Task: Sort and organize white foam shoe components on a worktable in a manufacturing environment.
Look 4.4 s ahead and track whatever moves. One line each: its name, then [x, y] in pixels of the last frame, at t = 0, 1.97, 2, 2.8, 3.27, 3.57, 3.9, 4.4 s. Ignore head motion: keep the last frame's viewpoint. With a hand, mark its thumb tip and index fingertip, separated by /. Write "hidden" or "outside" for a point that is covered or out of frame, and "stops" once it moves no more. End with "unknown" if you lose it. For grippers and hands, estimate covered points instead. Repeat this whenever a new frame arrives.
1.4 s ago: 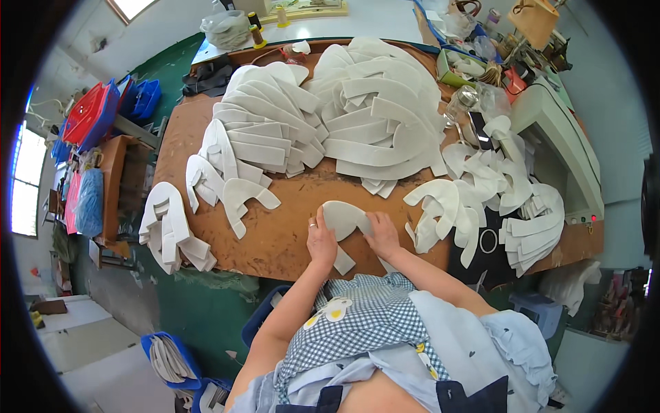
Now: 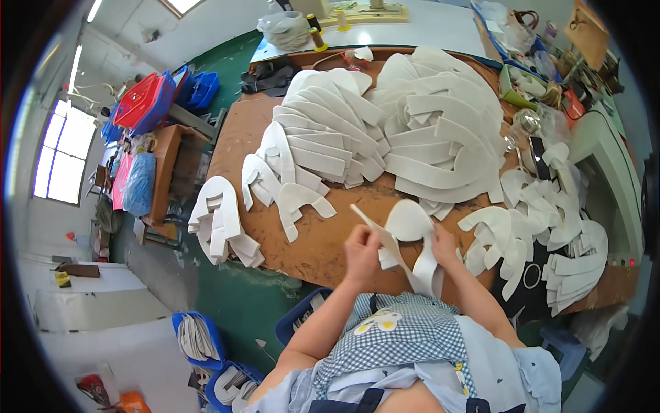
small thin white curved shoe piece: [298, 196] [388, 222] [393, 226] [402, 222] stops
white U-shaped foam shoe piece: [384, 236] [278, 161] stops
left hand: [371, 234]/[372, 234] [371, 230]/[369, 228] [376, 233]/[373, 232] [393, 229]/[384, 233] [392, 228]/[383, 233] [391, 227]/[382, 232] [385, 244]/[379, 247] [390, 244]/[384, 232]
right hand: [430, 236]/[431, 228] [419, 212]/[412, 211] [417, 214]/[408, 214] [410, 218]/[416, 219] stops

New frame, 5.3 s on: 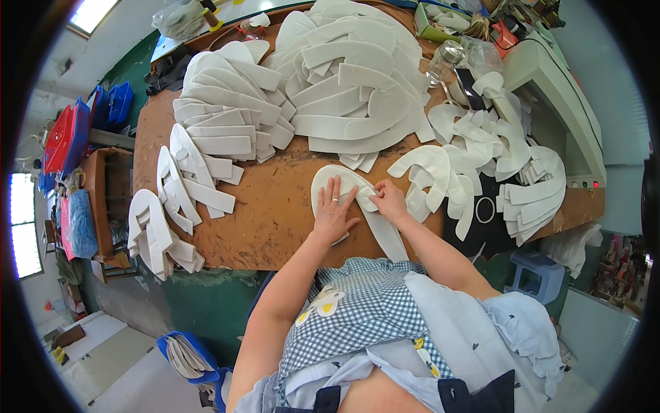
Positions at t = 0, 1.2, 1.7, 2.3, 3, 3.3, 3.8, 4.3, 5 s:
small thin white curved shoe piece: [340, 183] [338, 190] [338, 184] [334, 187] [274, 182] [227, 179] [227, 189] stops
white U-shaped foam shoe piece: [341, 179] [343, 188] [343, 185] [335, 189] [345, 186] [354, 179] [342, 183] [345, 205] [275, 171]
left hand: [357, 219]/[356, 186] [337, 224]/[318, 199] [332, 216]/[317, 194] [357, 210]/[350, 193] [223, 199]/[228, 201] [181, 215]/[185, 213] [290, 204]/[272, 192] [318, 208]/[313, 206] [254, 192]/[259, 190]
right hand: [370, 198]/[377, 190] [370, 212]/[373, 195] [375, 207]/[377, 195] [363, 200]/[361, 185] [377, 199]/[375, 189] [380, 198]/[379, 191] [375, 195]/[379, 189] [374, 200]/[374, 195] [368, 193]/[366, 192]

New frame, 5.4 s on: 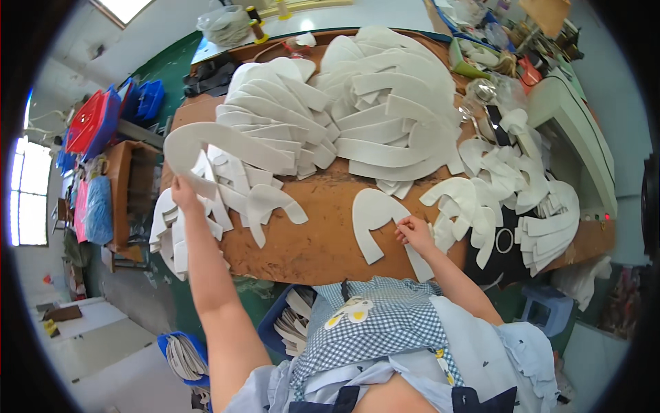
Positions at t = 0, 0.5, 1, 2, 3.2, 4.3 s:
small thin white curved shoe piece: [265, 198] [274, 194] [320, 198] [371, 217] stops
white U-shaped foam shoe piece: [204, 140] [230, 146] stops
left hand: [183, 175]/[186, 175] [280, 212]/[266, 207] [302, 209]/[307, 211] [357, 231]/[356, 235] [350, 223]/[345, 228] [353, 244]/[345, 236]
right hand: [400, 226]/[399, 225] [409, 225]/[416, 212] [393, 228]/[399, 217] [386, 212]/[391, 211] stops

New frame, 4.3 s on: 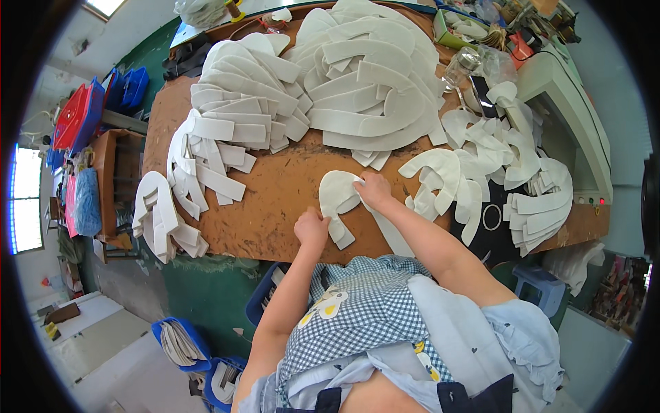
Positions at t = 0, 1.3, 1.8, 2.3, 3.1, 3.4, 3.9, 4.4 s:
small thin white curved shoe piece: [339, 190] [346, 189] [346, 189] [345, 190] [324, 197] stops
white U-shaped foam shoe piece: [343, 187] [350, 186] [350, 186] [349, 188] [320, 197] stops
left hand: [324, 220]/[316, 213] [353, 209]/[348, 184] [346, 211]/[331, 185] [350, 239]/[335, 212] [348, 207]/[344, 196] [343, 205]/[342, 198] stops
right hand: [353, 184]/[361, 183] [349, 204]/[351, 179] [372, 234]/[380, 204] [379, 216]/[386, 199] [354, 204]/[353, 198] [351, 206]/[350, 200] stops

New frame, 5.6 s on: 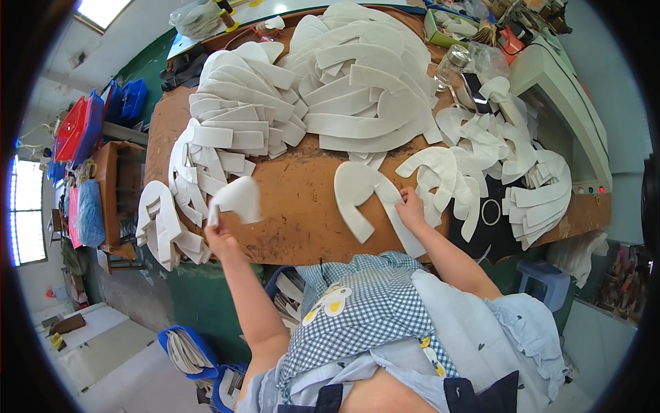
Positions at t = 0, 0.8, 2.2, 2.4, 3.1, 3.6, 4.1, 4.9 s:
small thin white curved shoe piece: [238, 196] hidden [277, 189] [288, 184] [288, 184] [288, 184] [288, 184] [332, 205]
white U-shaped foam shoe piece: [360, 181] [354, 187] [348, 196] [354, 196] [345, 200] [189, 170] [195, 139] [195, 139]
left hand: [212, 220]/[214, 214] [327, 208]/[326, 204] [302, 200]/[295, 193] [334, 211]/[316, 194] [324, 206]/[319, 199] [169, 174]/[165, 170] [215, 155]/[208, 167] [323, 211]/[324, 203]
right hand: [398, 204]/[400, 193] [340, 212]/[338, 204] [383, 205]/[386, 191] [386, 208]/[385, 202] [375, 215]/[372, 195] [388, 225]/[376, 211] [394, 214]/[377, 203] [342, 213]/[337, 195]

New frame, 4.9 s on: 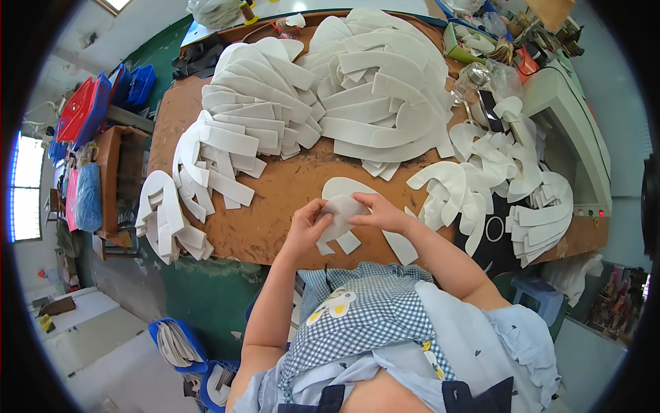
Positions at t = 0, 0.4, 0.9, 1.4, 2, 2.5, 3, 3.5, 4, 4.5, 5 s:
small thin white curved shoe piece: [341, 212] [346, 205] [340, 195] [340, 195] [340, 196] [339, 196] [341, 193] [355, 192] stops
left hand: [332, 218]/[334, 209] [337, 213]/[336, 214] [330, 207]/[327, 213] [330, 205]/[326, 213] [331, 224]/[332, 231] [330, 224]/[332, 231] [350, 216]/[345, 188] [360, 223]/[358, 190] [357, 223]/[359, 192] [357, 214]/[356, 192] [354, 207]/[349, 181]
right hand: [352, 221]/[346, 203] [357, 199]/[361, 200] [347, 188]/[354, 186] [349, 187]/[354, 189] [350, 186]/[353, 187] [348, 187]/[353, 187] [350, 187]/[356, 185] [385, 206]/[388, 204] [385, 206]/[388, 202] [356, 208]/[355, 187] [371, 235]/[374, 206]

